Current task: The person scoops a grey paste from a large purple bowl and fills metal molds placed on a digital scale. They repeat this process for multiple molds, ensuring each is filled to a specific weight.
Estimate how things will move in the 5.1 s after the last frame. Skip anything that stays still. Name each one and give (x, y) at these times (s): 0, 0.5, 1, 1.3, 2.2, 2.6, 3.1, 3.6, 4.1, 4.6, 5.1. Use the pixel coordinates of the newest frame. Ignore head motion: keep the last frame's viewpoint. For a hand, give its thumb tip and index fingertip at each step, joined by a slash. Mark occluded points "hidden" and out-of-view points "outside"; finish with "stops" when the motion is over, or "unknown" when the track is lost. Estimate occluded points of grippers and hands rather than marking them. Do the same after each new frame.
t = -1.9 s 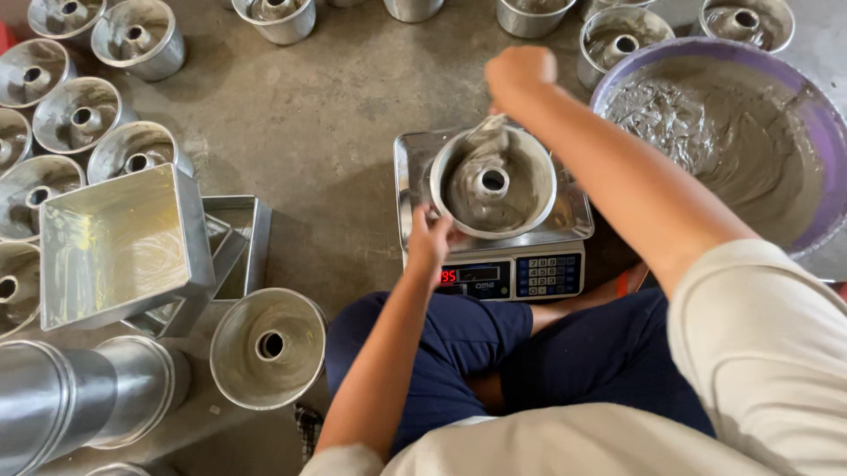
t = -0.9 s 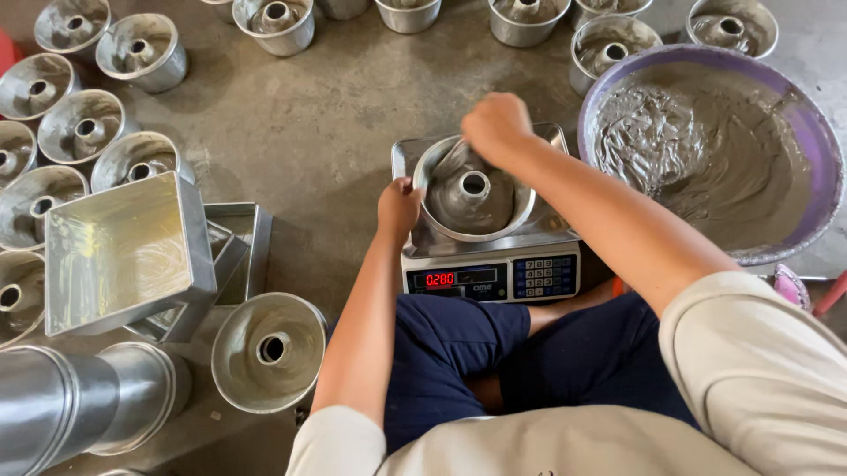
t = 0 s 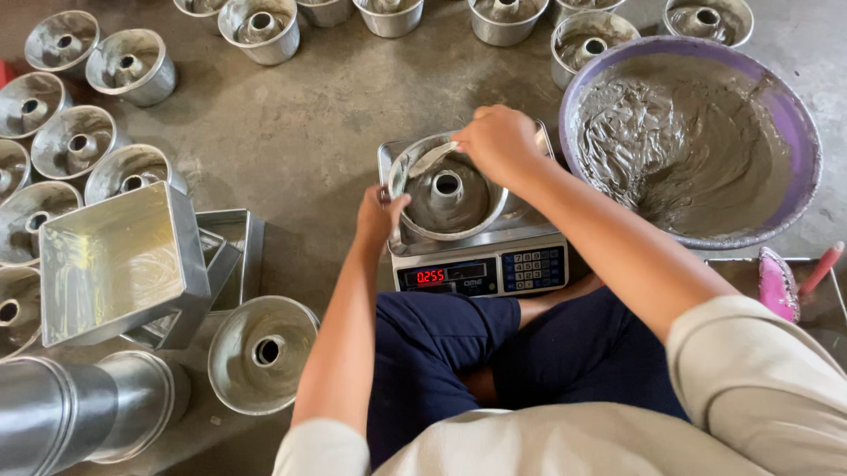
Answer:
round metal tube mold: (447, 186) (434, 194) (336, 94) (272, 126) (152, 103) stops
round metal tube mold: (265, 354) (265, 354) (265, 354) (265, 354) (265, 354) (264, 330) (250, 327) (322, 222) (479, 205) (485, 192) (496, 195)
paste-covered spoon: (434, 156) (468, 183) (500, 94) (487, 108) (404, 188) (396, 206) (410, 209) (506, 165) (703, 152) (663, 147) (598, 160)
left hand: (406, 196)/(386, 190) (433, 235)/(428, 238) (337, 146)/(332, 142) (287, 131)/(276, 136) (231, 369)/(186, 392) (260, 385)/(263, 384) (238, 371)/(240, 375) (285, 294)/(290, 269) (426, 223)/(442, 217) (433, 208)/(445, 207) (450, 209)/(450, 205)
right hand: (462, 150)/(460, 144) (504, 191)/(500, 185) (534, 136)/(527, 123) (519, 143)/(513, 132) (433, 221)/(429, 223) (427, 238)/(422, 239) (437, 240)/(434, 242) (517, 210)/(510, 207) (726, 177)/(722, 165) (701, 153)/(687, 157) (609, 170)/(603, 173)

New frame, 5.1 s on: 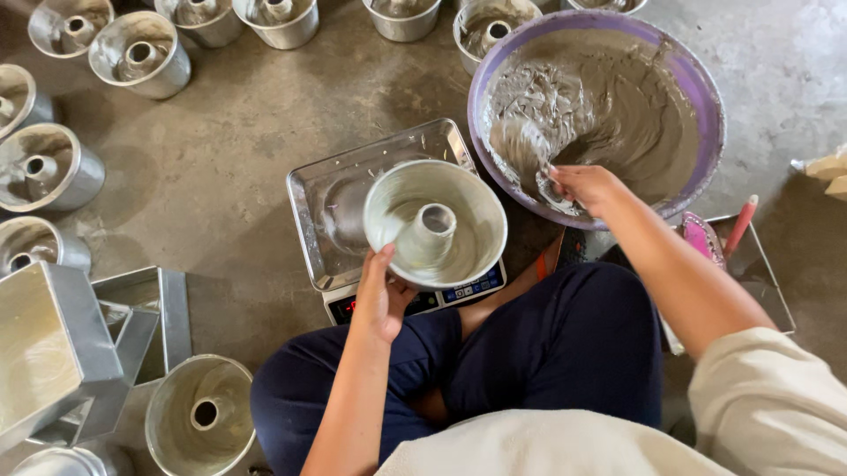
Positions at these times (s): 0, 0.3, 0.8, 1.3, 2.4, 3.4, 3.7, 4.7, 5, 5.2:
round metal tube mold: (434, 225) (483, 207) (511, 223) (467, 216) (473, 205) (435, 205) (402, 210) (439, 216) (414, 204) (406, 200)
paste-covered spoon: (543, 161) (562, 103) (523, 161) (595, 130) (532, 123) (590, 190) (609, 180) (459, 157) (442, 171) (447, 139)
left hand: (386, 249)/(391, 238) (431, 227)/(433, 220) (459, 239)/(447, 222) (416, 244)/(434, 238) (433, 242)/(432, 236) (402, 258)/(410, 246) (368, 262)/(377, 246) (424, 263)/(416, 254) (397, 242)/(404, 245) (394, 231)/(400, 233)
right hand: (554, 171)/(550, 174) (583, 123)/(584, 112) (587, 141)/(568, 147) (619, 153)/(613, 148) (574, 144)/(574, 136) (618, 185)/(615, 184) (635, 172)/(629, 182) (506, 156)/(494, 150) (477, 168)/(475, 169) (472, 163)/(469, 153)

